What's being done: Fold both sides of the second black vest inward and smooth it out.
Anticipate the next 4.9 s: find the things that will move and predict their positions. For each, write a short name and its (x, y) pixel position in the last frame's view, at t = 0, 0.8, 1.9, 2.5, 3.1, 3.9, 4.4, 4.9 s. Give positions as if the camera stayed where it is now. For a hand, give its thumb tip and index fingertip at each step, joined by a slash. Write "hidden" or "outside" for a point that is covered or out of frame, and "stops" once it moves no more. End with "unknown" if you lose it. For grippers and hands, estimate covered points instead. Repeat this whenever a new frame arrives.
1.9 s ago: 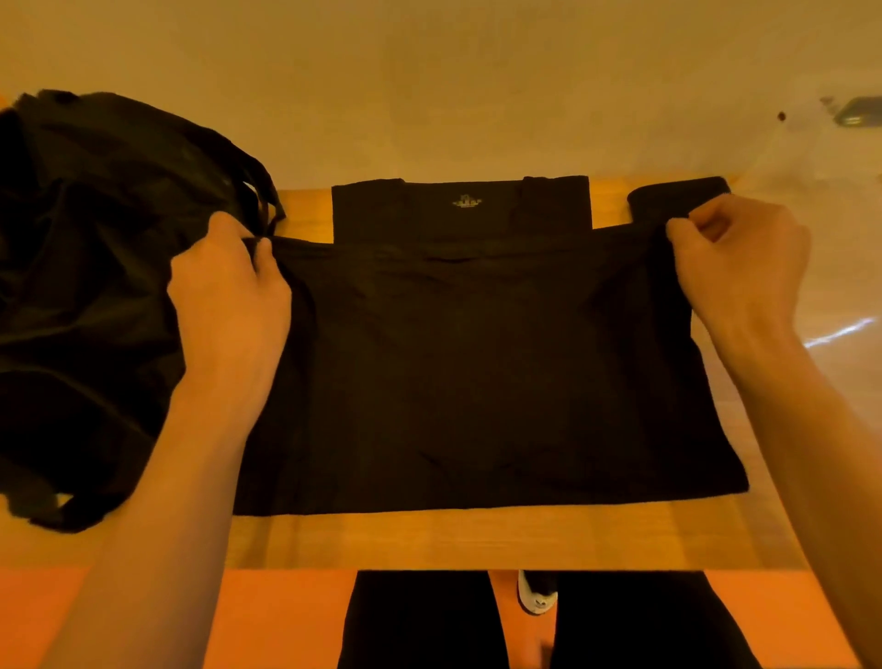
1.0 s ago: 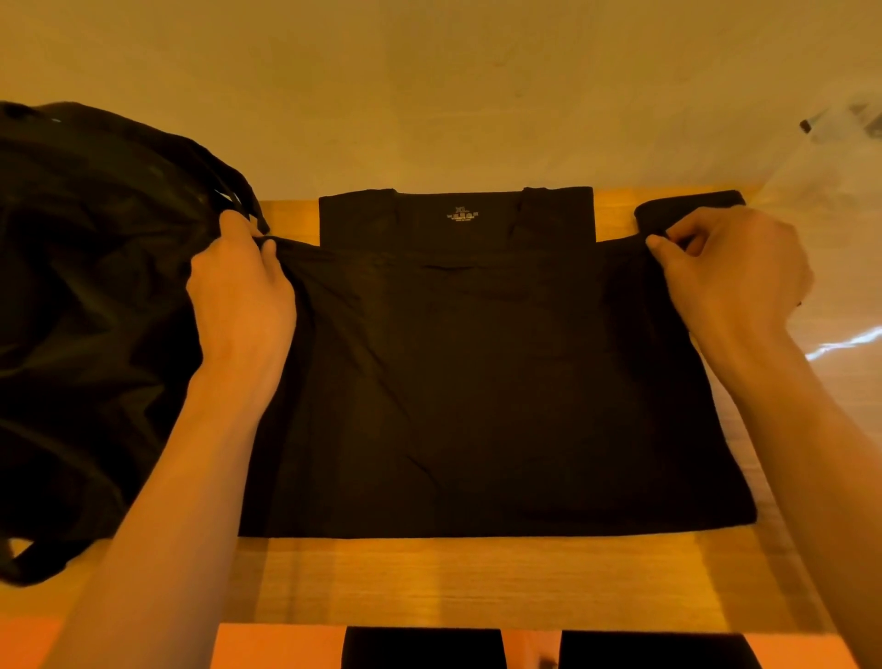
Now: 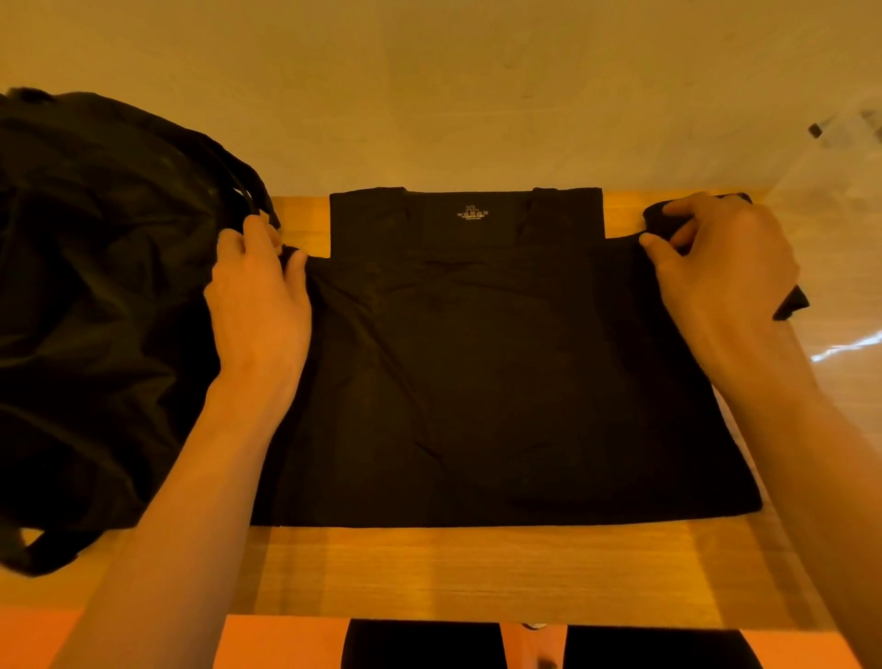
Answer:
black sleeveless vest: (485, 372) (471, 441) (453, 438) (457, 458) (482, 454) (486, 457) (478, 448) (487, 451)
left hand: (297, 252)/(272, 236) (374, 489)/(307, 410) (387, 487)/(325, 399) (363, 507)/(307, 422) (386, 393)/(334, 312) (695, 449)/(693, 336) (683, 426)/(686, 335) (415, 437)/(372, 350)
right hand: (648, 226)/(670, 208) (583, 476)/(614, 388) (270, 317)/(267, 262) (298, 325)/(319, 274) (641, 394)/(642, 315) (740, 581)/(787, 501) (693, 558)/(736, 473) (598, 394)/(629, 321)

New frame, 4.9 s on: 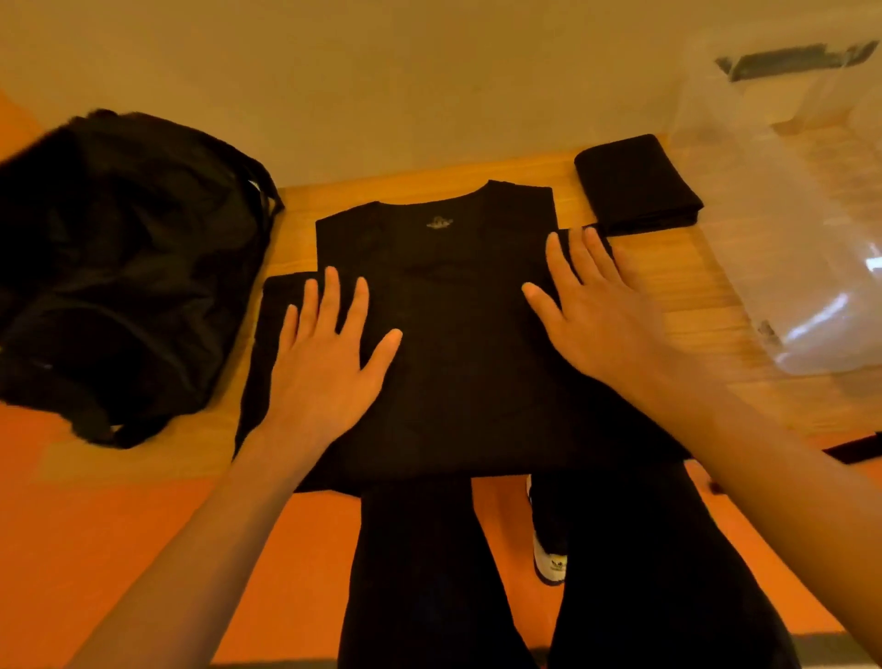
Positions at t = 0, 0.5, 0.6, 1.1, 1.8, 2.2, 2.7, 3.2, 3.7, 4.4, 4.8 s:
black sleeveless vest: (455, 345) (447, 347) (453, 347) (440, 344) (433, 351) (464, 343) (452, 346) (477, 347) (478, 363) (479, 356) (472, 341)
left hand: (394, 330)/(358, 276) (369, 351)/(321, 294) (377, 378)/(332, 317) (355, 410)/(310, 357) (342, 359)/(306, 301) (358, 317)/(325, 270) (534, 336)/(533, 276) (392, 225)/(390, 207) (364, 226)/(356, 221) (367, 199)/(355, 193) (350, 194)/(337, 188)
right hand: (533, 284)/(559, 234) (420, 272)/(434, 220) (390, 268)/(401, 222) (271, 306)/(269, 261) (500, 283)/(519, 227) (567, 293)/(584, 244) (608, 387)/(627, 334) (556, 206)/(551, 187) (506, 203)/(516, 194) (510, 179)/(524, 171) (519, 163)/(525, 154)

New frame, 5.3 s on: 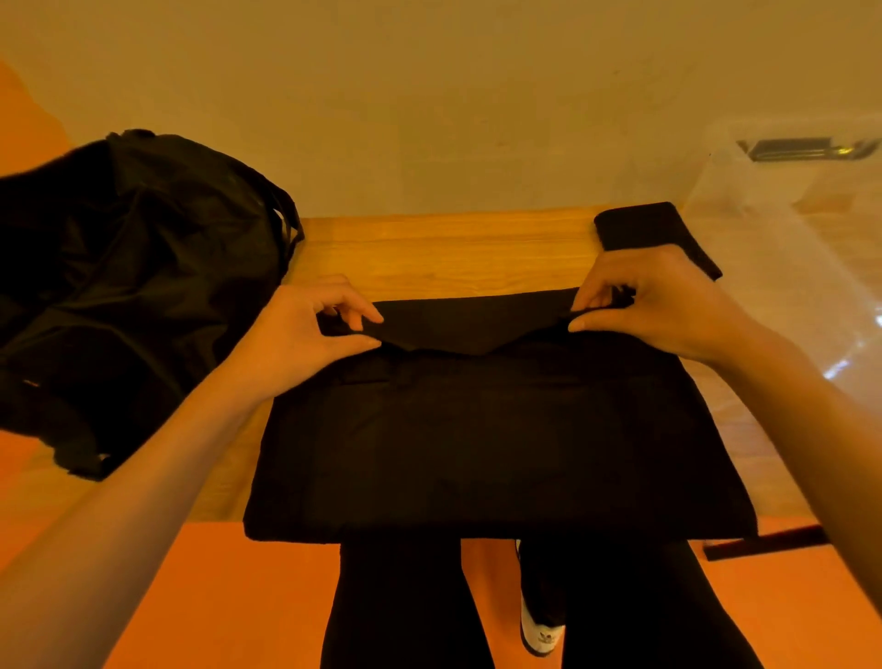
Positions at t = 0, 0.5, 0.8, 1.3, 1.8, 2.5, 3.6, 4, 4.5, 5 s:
black sleeveless vest: (493, 421) (493, 419) (488, 417) (473, 399) (476, 398) (449, 393) (483, 396) (460, 405) stops
left hand: (380, 342)/(382, 321) (408, 334)/(419, 306) (437, 344)/(410, 287) (423, 320)/(397, 268) (439, 317)/(406, 262) (604, 343)/(611, 293) (498, 338)/(475, 277) (378, 410)/(335, 346) (394, 355)/(360, 299) (391, 432)/(372, 359)
right hand: (575, 330)/(573, 311) (570, 332)/(564, 320) (537, 320)/(552, 272) (519, 297)/(536, 250) (535, 284)/(550, 234) (604, 402)/(625, 345) (620, 393)/(636, 331) (574, 400)/(592, 335) (564, 328)/(584, 283) (527, 408)/(533, 341)

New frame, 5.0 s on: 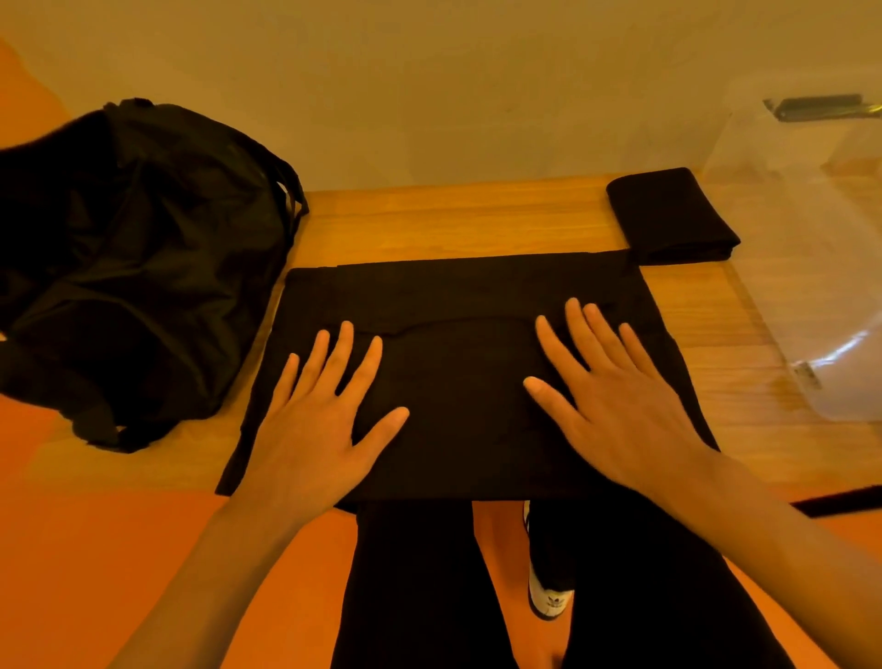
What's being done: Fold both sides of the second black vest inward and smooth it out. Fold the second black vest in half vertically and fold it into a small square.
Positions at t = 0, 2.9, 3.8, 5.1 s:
black sleeveless vest: (466, 378) (483, 428) (477, 371) (474, 368)
left hand: (401, 403)/(380, 331) (199, 463)/(205, 446) (275, 318)/(253, 311) (375, 365)/(325, 305)
right hand: (537, 378)/(543, 312) (774, 435)/(773, 415) (660, 289)/(671, 294) (587, 340)/(598, 283)

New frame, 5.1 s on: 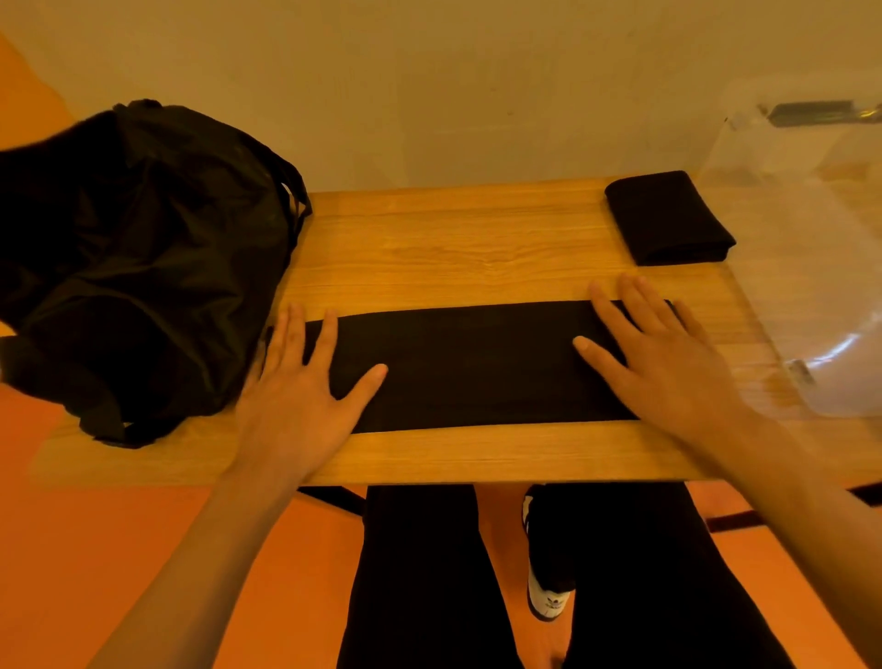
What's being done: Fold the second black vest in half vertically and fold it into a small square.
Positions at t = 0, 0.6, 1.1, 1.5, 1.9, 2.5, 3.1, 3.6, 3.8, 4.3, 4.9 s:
black sleeveless vest: (475, 366) (484, 365) (490, 361) (484, 364) (518, 341) (510, 345) (529, 326) (534, 325) (532, 325) (534, 324) (537, 330)
left hand: (378, 362)/(329, 303) (473, 367)/(433, 310) (408, 360)/(364, 304) (433, 362)/(361, 315) (466, 303)/(433, 248) (486, 283)/(432, 235) (531, 262)/(517, 206) (523, 314)/(524, 250) (521, 312)/(526, 247) (513, 313)/(528, 247) (488, 511)/(515, 433)
right hand: (587, 338)/(597, 282) (484, 364)/(494, 304) (612, 349)/(639, 287) (582, 372)/(569, 305) (567, 399)/(615, 331) (556, 418)/(537, 337) (507, 386)/(538, 329) (525, 402)/(524, 321) (522, 404)/(527, 327) (518, 404)/(523, 325) (577, 511)/(558, 411)

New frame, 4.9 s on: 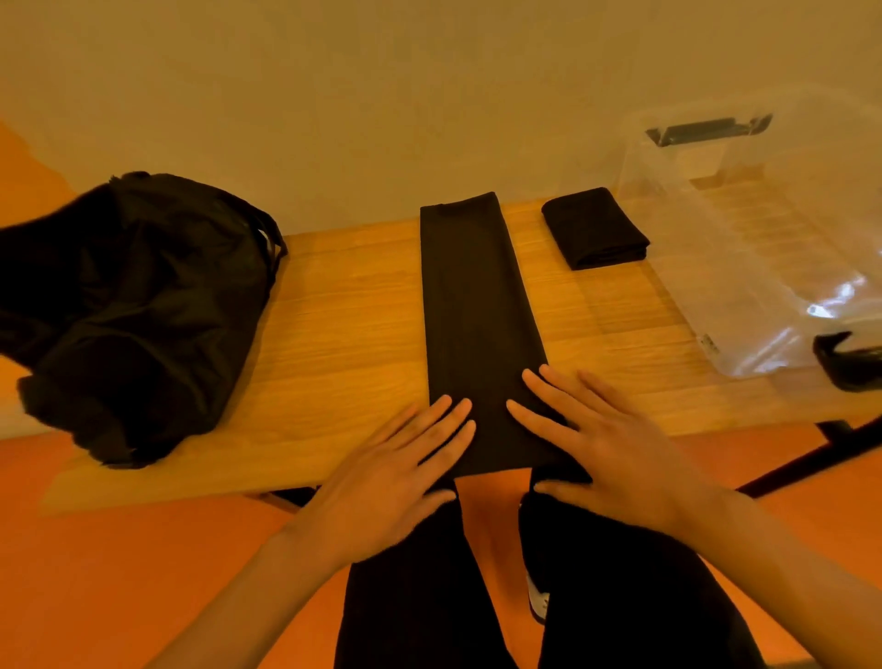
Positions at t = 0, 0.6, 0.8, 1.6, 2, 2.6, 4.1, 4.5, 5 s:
black sleeveless vest: (482, 331) (483, 337) (484, 343) (481, 338) (480, 320) (478, 313) (472, 307) stops
left hand: (455, 493)/(473, 421) (432, 484)/(450, 448) (437, 490)/(456, 459) (453, 407)/(456, 409) (437, 332)/(435, 353) (436, 316)/(429, 335) (473, 363)/(442, 307) (466, 367)/(431, 311) (468, 367)/(431, 310)
right hand: (531, 483)/(508, 399) (568, 458)/(542, 429) (573, 461)/(546, 435) (561, 383)/(548, 387) (525, 327)/(532, 339) (523, 314)/(530, 327) (506, 335)/(509, 289) (520, 345)/(530, 300) (503, 344)/(510, 297)

